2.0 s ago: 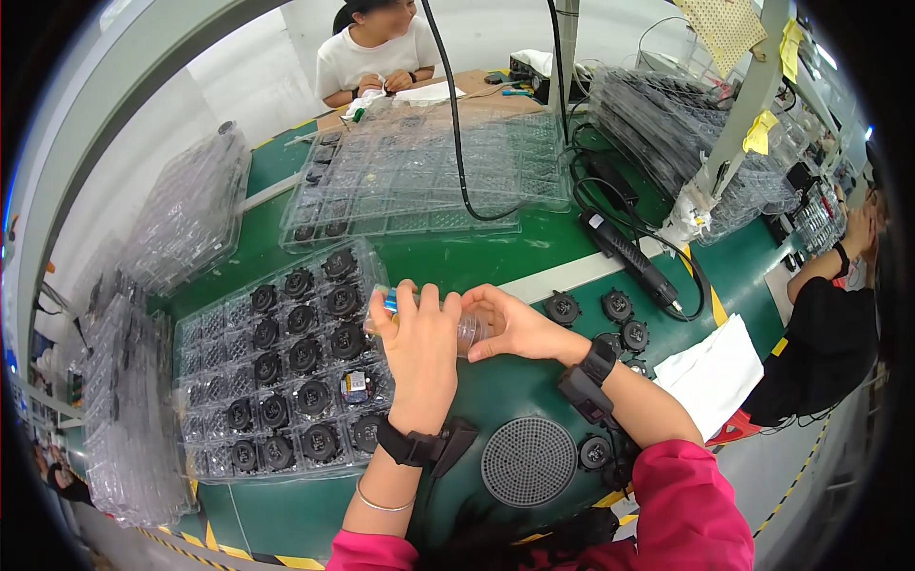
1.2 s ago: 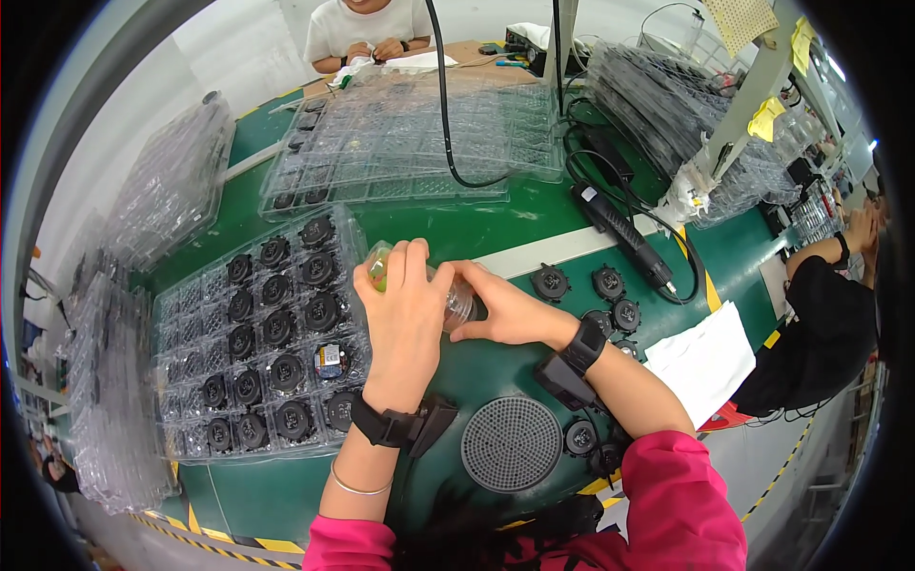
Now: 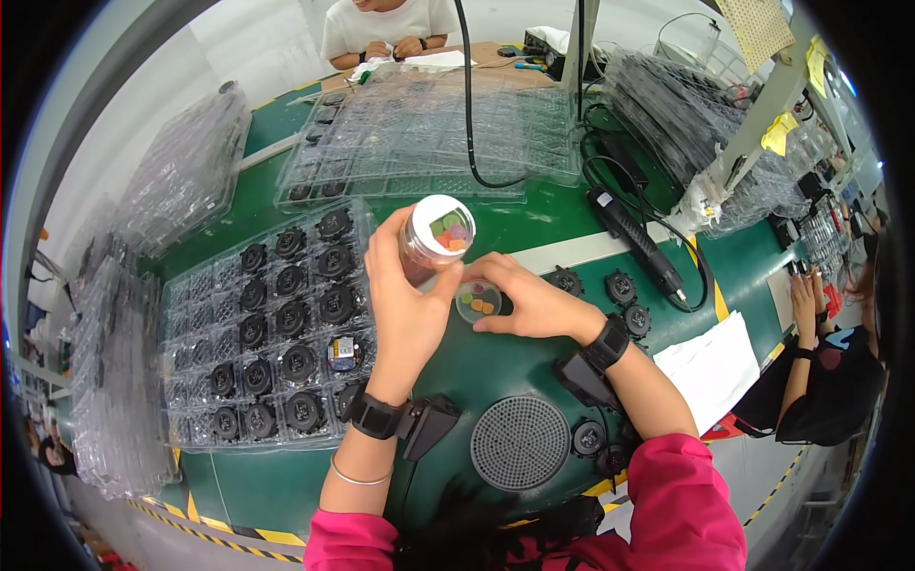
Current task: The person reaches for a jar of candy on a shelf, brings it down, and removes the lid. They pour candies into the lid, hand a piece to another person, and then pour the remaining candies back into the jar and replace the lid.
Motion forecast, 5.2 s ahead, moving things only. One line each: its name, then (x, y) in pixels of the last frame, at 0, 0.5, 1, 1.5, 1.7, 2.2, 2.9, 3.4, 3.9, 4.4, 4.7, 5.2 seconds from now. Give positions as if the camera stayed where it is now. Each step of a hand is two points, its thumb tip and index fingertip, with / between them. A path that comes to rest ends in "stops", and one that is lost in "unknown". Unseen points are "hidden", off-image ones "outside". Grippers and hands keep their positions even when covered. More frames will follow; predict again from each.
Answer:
clear candy jar: (433, 240) (433, 240) (433, 240) (424, 240) (414, 243) (413, 246) (426, 244) (433, 244) (429, 245) stops
green candy: (467, 298) (469, 300) (478, 364) (495, 509) hidden hidden hidden hidden hidden hidden hidden hidden
orange candy: (488, 308) (486, 309) (484, 311) (482, 313) (482, 313) (482, 313) (482, 313) (482, 313) (482, 313) (482, 313) (495, 371) (525, 530)
right hand: (480, 324)/(465, 280) (480, 302)/(477, 291) (478, 303)/(482, 291) (509, 489)/(498, 474) outside outside (490, 306)/(484, 291) (490, 304)/(488, 293) outside (491, 310)/(499, 304) (491, 318)/(496, 311) (515, 514)/(507, 493)

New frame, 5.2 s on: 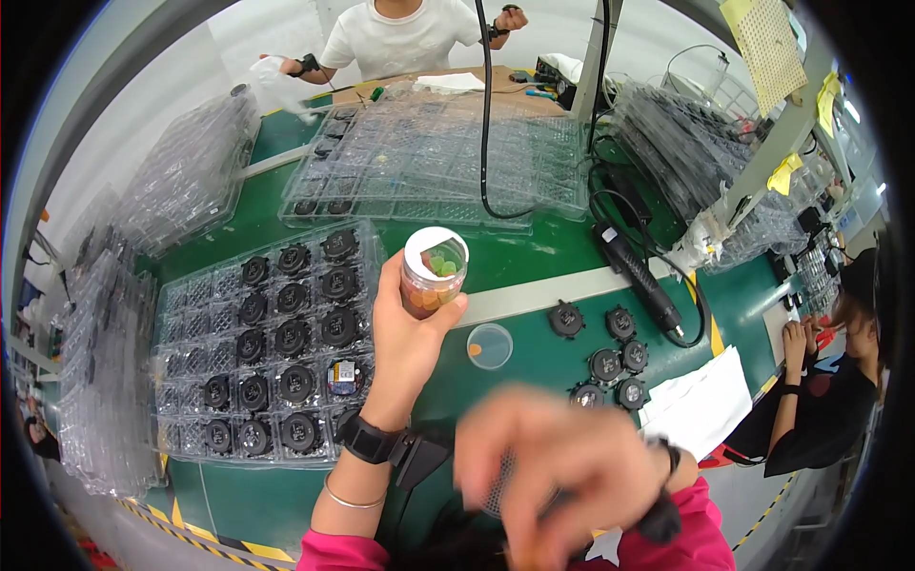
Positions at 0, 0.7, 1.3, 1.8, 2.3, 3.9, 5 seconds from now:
clear candy jar: (432, 273) (437, 272) (442, 274) (447, 276) (467, 298) (471, 306) (550, 219)
clear plastic lid: (489, 345) (489, 345) (489, 345) (485, 327) (497, 295) (491, 296) (558, 274)
right hand: (521, 547)/(514, 527) (486, 350)/(492, 342) (532, 504)/(523, 468) (496, 355)/(483, 304) (505, 328)/(492, 258) (490, 321)/(496, 271) (574, 238)/(534, 249)

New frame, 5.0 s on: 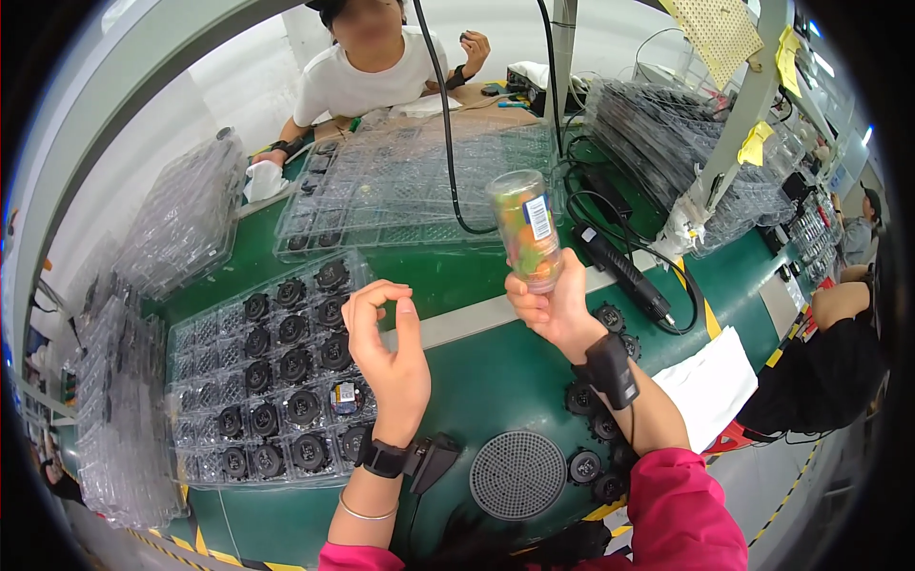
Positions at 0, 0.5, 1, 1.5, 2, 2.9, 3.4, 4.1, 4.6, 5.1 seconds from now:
clear candy jar: (526, 231) (537, 236) (526, 273) (488, 325) (524, 285) (554, 226) (568, 227) (556, 233) (444, 328) (461, 328)
clear plastic lid: (542, 283) (582, 258) (577, 260) (536, 303) (586, 267) (560, 291) (564, 293) (550, 279) hidden hidden
left hand: (410, 304)/(409, 300) (413, 300)/(414, 298) (425, 294)/(426, 287) (472, 319)/(463, 300) outside (271, 331)/(277, 340) (273, 328)/(277, 335) (282, 322)/(285, 328) (442, 319)/(421, 280) (460, 318)/(440, 285)
right hand: (553, 246)/(514, 262) (592, 219)/(553, 237) (573, 232)/(547, 249) (530, 263)/(517, 287) (588, 231)/(561, 244) (580, 242)/(537, 252) (583, 236)/(539, 246) (544, 262)/(525, 259) (489, 298)/(462, 342) (495, 304)/(469, 344)

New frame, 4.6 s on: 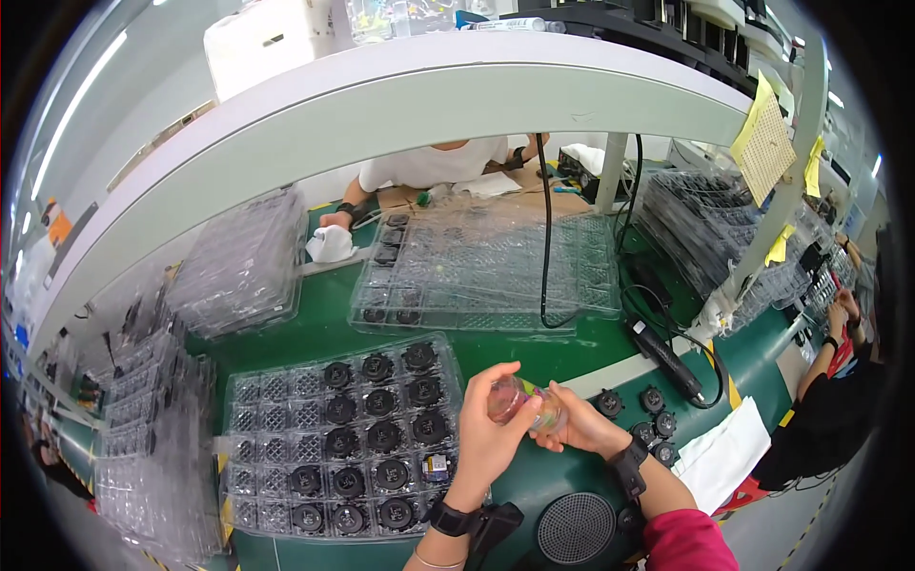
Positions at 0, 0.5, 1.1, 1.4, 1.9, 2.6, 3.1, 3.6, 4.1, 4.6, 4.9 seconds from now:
clear candy jar: (525, 404) (537, 404) (536, 406) (539, 407) (541, 408) (549, 400) (545, 406) (547, 408) (565, 404) (581, 393) (584, 397)
left hand: (532, 399)/(513, 365) (544, 397)/(529, 370) (545, 400)/(531, 375) (549, 402)/(536, 376) (547, 405)/(532, 370) (549, 404)/(534, 361) (553, 409)/(539, 372) (557, 410)/(536, 381) (514, 382)/(507, 371) (505, 388)/(514, 381) (507, 382)/(516, 374)
right hand: (559, 377)/(533, 414) (562, 382)/(536, 415) (565, 379)/(532, 409) (564, 377)/(534, 409) (563, 379)/(539, 410) (574, 374)/(546, 400) (575, 372)/(547, 401) (580, 372)/(551, 401) (603, 356)/(573, 377) (622, 345)/(608, 365) (609, 345)/(588, 372)

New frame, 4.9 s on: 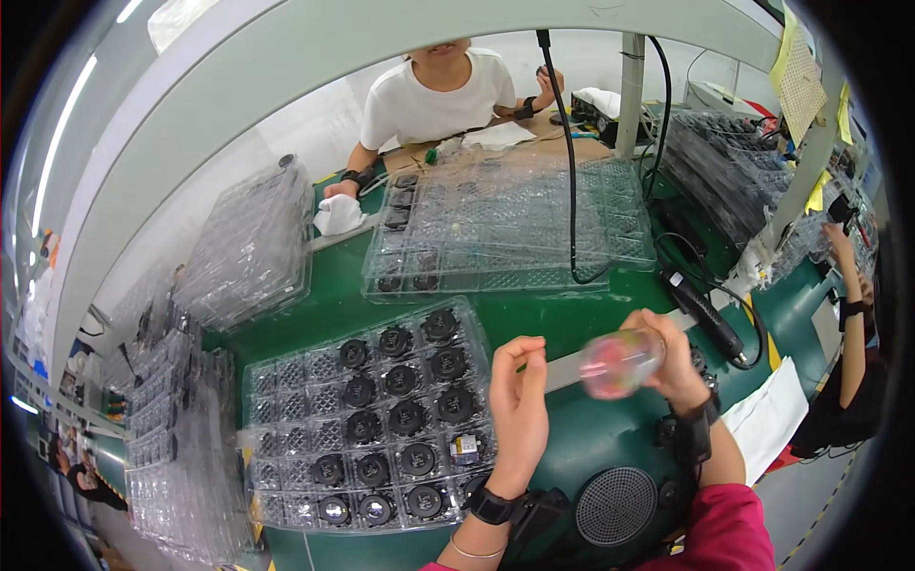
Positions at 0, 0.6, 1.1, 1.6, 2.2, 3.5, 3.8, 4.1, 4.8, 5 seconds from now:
clear candy jar: (620, 363) (630, 331) (611, 375) (603, 387) (601, 400) (599, 389) (599, 387) (600, 401) (593, 391) (595, 395)
left hand: (535, 352)/(545, 342) (530, 351)/(542, 340) (593, 368)/(573, 338) (604, 423)/(587, 377) (605, 419)/(589, 387) (604, 404)/(590, 360) (598, 411)/(583, 362) (608, 427)/(599, 373) (595, 414)/(593, 363) (590, 414)/(594, 366)
right hand: (646, 303)/(623, 334) (672, 291)/(650, 322) (639, 326)/(638, 336) (600, 368)/(612, 365) (612, 383)/(610, 370) (618, 411)/(603, 364) (623, 412)/(608, 387) (633, 419)/(632, 418) (628, 425)/(615, 399) (630, 412)/(607, 390)

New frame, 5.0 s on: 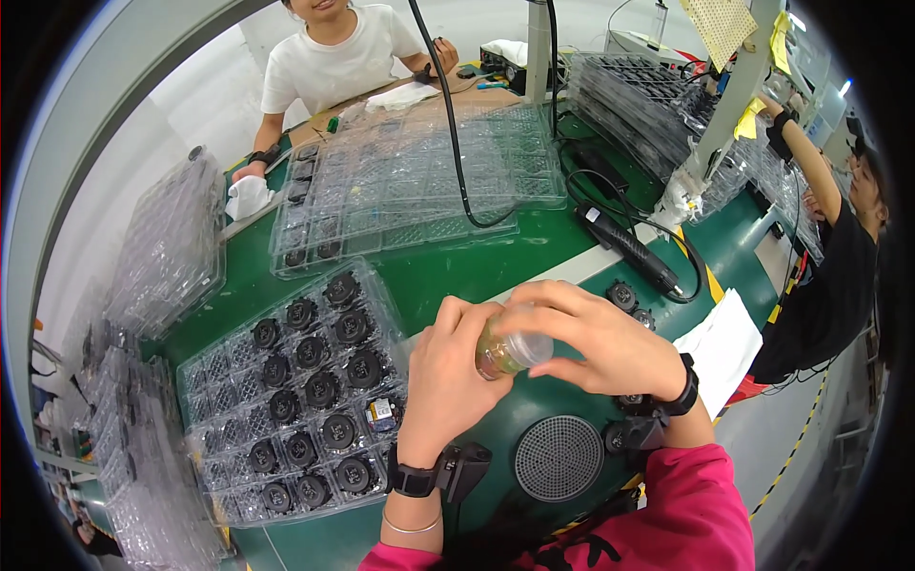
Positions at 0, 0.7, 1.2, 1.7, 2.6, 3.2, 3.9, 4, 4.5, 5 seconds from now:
clear candy jar: (508, 345) (492, 328) (427, 325) (436, 320) (476, 323) (477, 303) (450, 290) (447, 292) (443, 309) (439, 311)
clear plastic lid: (530, 341) (535, 321) (496, 332) (497, 329) (511, 321) (513, 289) (527, 292) (510, 293) (502, 314) (495, 320)
left hand: (507, 367)/(501, 314) (484, 350)/(482, 301) (439, 336)/(452, 300) (437, 332)/(452, 286) (506, 346)/(460, 299) (494, 338)/(442, 291) (446, 309)/(376, 267) (439, 311)/(381, 276) (432, 308)/(383, 280) (436, 303)/(389, 281)
right hand: (548, 360)/(514, 338) (532, 360)/(523, 297) (483, 369)/(471, 304) (475, 361)/(476, 300) (516, 356)/(491, 273) (509, 334)/(497, 255) (499, 324)/(506, 258) (495, 327)/(501, 264) (485, 341)/(491, 282) (484, 338)/(491, 279)

